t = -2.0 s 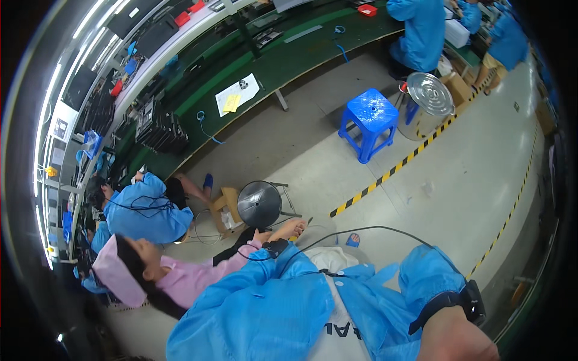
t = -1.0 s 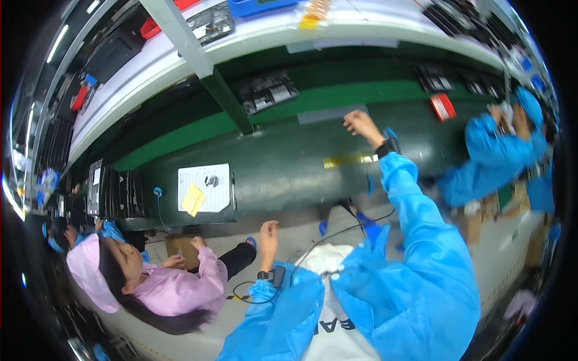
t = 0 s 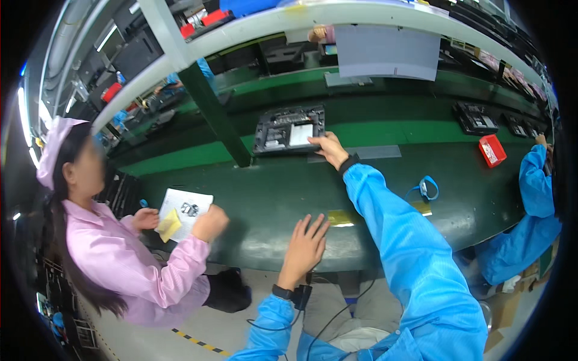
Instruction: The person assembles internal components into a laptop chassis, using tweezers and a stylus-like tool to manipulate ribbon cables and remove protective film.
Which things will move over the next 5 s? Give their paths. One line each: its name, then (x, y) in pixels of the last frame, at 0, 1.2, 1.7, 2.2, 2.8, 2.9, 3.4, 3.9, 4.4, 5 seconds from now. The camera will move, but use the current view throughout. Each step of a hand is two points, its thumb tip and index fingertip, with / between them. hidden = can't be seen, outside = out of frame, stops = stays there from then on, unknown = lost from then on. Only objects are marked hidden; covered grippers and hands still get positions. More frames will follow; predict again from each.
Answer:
open laptop chassis with battery: (289, 131) (276, 128) stops
left hand: (322, 239)/(326, 221) (295, 319)/(299, 320) (324, 252)/(324, 256) (297, 288)/(295, 291) (379, 264)/(378, 262) (405, 239)/(405, 229) (450, 255)/(450, 249) (435, 294)/(435, 288) (379, 296)/(380, 292) (380, 285)/(379, 288)
right hand: (306, 137)/(312, 133) (415, 283)/(410, 290) (394, 292)/(392, 297) (408, 288)/(407, 290) (424, 209)/(427, 200) (426, 211)/(435, 192) (464, 240)/(465, 221) (485, 275)/(484, 232) (481, 228)/(480, 217) (447, 220)/(459, 205)

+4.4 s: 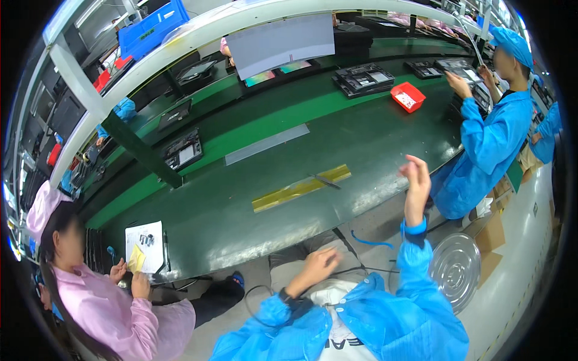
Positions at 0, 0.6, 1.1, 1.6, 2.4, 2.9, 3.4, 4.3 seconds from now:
open laptop chassis with battery: (461, 72) (461, 72) (461, 72) (360, 75) (347, 66) (308, 120) (287, 133) (279, 96)
stack of open laptop chassis: (363, 79) (363, 79) (363, 79) (363, 79) (344, 89) (308, 143) (306, 159) (306, 159)
left hand: (334, 264)/(333, 260) (339, 254)/(340, 257) (316, 271)/(328, 272) (306, 104)/(311, 107) (313, 79)/(319, 84) (268, 150)/(272, 151) (260, 168)/(246, 166) (278, 225)/(272, 206)
right hand: (406, 165)/(403, 156) (375, 172)/(383, 154) (378, 111)/(378, 107) (380, 77)/(389, 81) (364, 80)/(364, 85) (333, 127)/(333, 126) (324, 121)/(323, 115) (340, 117)/(341, 116)

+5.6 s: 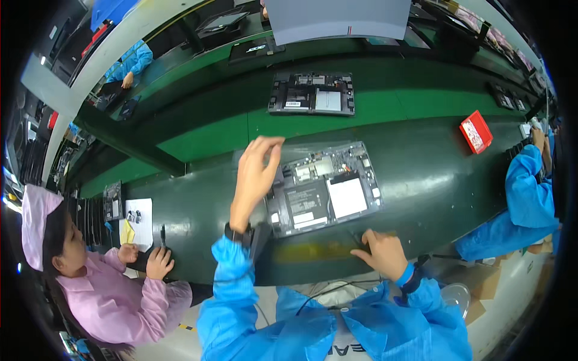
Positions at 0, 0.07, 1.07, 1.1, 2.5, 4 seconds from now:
black tweezers: (359, 242) (359, 245) (414, 160) (411, 161) (373, 183) (370, 183)
left hand: (277, 149)/(279, 141) (286, 130)/(288, 123) (275, 126)/(277, 115) (268, 133)/(270, 123) (343, 224)/(348, 205) (340, 221)/(352, 203)
right hand: (355, 252)/(369, 244) (356, 254)/(368, 246) (417, 161)/(410, 161) (414, 161)/(407, 161) (371, 195)/(371, 185) (373, 193)/(371, 184)

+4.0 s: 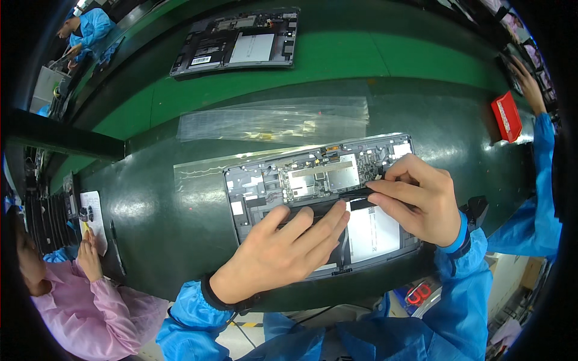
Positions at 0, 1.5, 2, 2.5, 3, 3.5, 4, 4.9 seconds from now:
black tweezers: (375, 189) (395, 175) (407, 170) (418, 163) (406, 150) (391, 148) (413, 194) (484, 136)
left hand: (319, 239)/(340, 215) (319, 234)/(343, 208) (334, 231)/(356, 203) (350, 224)/(374, 198) (353, 221)/(378, 194) (363, 219)/(387, 192) (376, 213)/(399, 187) unknown
right hand: (376, 200)/(375, 187) (375, 181)/(377, 178) (388, 177)/(390, 174) (401, 169)/(402, 168) (404, 160)/(407, 148) (394, 166)/(398, 148) (416, 180)/(404, 165) (494, 125)/(440, 82)

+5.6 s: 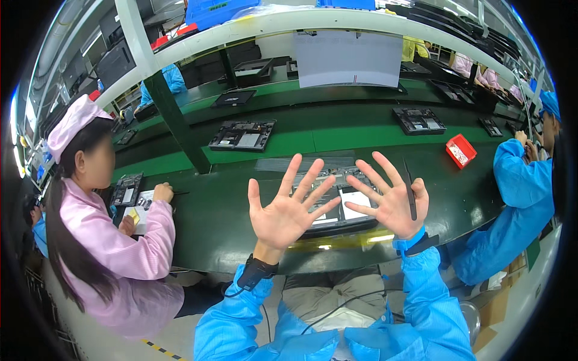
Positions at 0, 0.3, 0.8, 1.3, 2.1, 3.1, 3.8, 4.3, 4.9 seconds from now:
black tweezers: (410, 190) (399, 253) (340, 270) (277, 257) (292, 256) (364, 243) (365, 245) (365, 246) (477, 205)
small piece of yellow tape: hidden hidden hidden hidden hidden hidden hidden (345, 243) (355, 208)
left hand: (251, 178)/(296, 153) (291, 225)/(323, 185) (333, 270)/(336, 266) (260, 247)/(264, 247) (273, 248)/(276, 237) (346, 274)/(340, 251) (344, 274)/(342, 253) (344, 274)/(342, 255) (344, 253)/(347, 235)
right hand: (416, 184)/(370, 154) (390, 235)/(353, 220) (343, 283)/(339, 281) (370, 212)/(332, 203) (343, 244)/(321, 233) (355, 245)/(356, 242) (353, 246)/(355, 244) (352, 247)/(353, 242) (468, 204)/(468, 198)

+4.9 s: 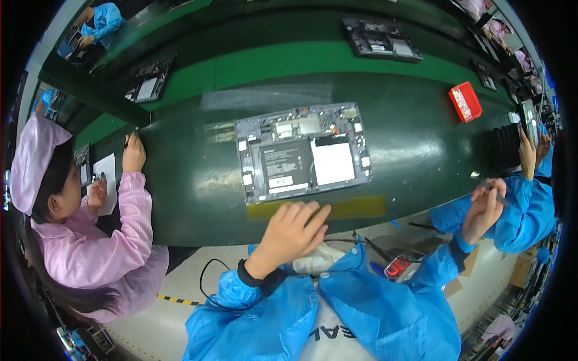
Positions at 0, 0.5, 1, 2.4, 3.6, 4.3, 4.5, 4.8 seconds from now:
black tweezers: (495, 194) (357, 98) hidden (511, 168) (372, 205) (383, 182) (365, 239) (356, 235)
small piece of yellow tape: (339, 168) (351, 126) (339, 130) (350, 128) stops
left hand: (322, 225)/(326, 203) (334, 162)/(341, 137) (334, 165)/(343, 140) (438, 246)/(448, 243) (331, 239)/(340, 217) (312, 203)/(322, 182) (334, 243)/(341, 227) (328, 240)/(329, 224)
right hand: (486, 188)/(485, 179) (353, 103)/(352, 82) unknown

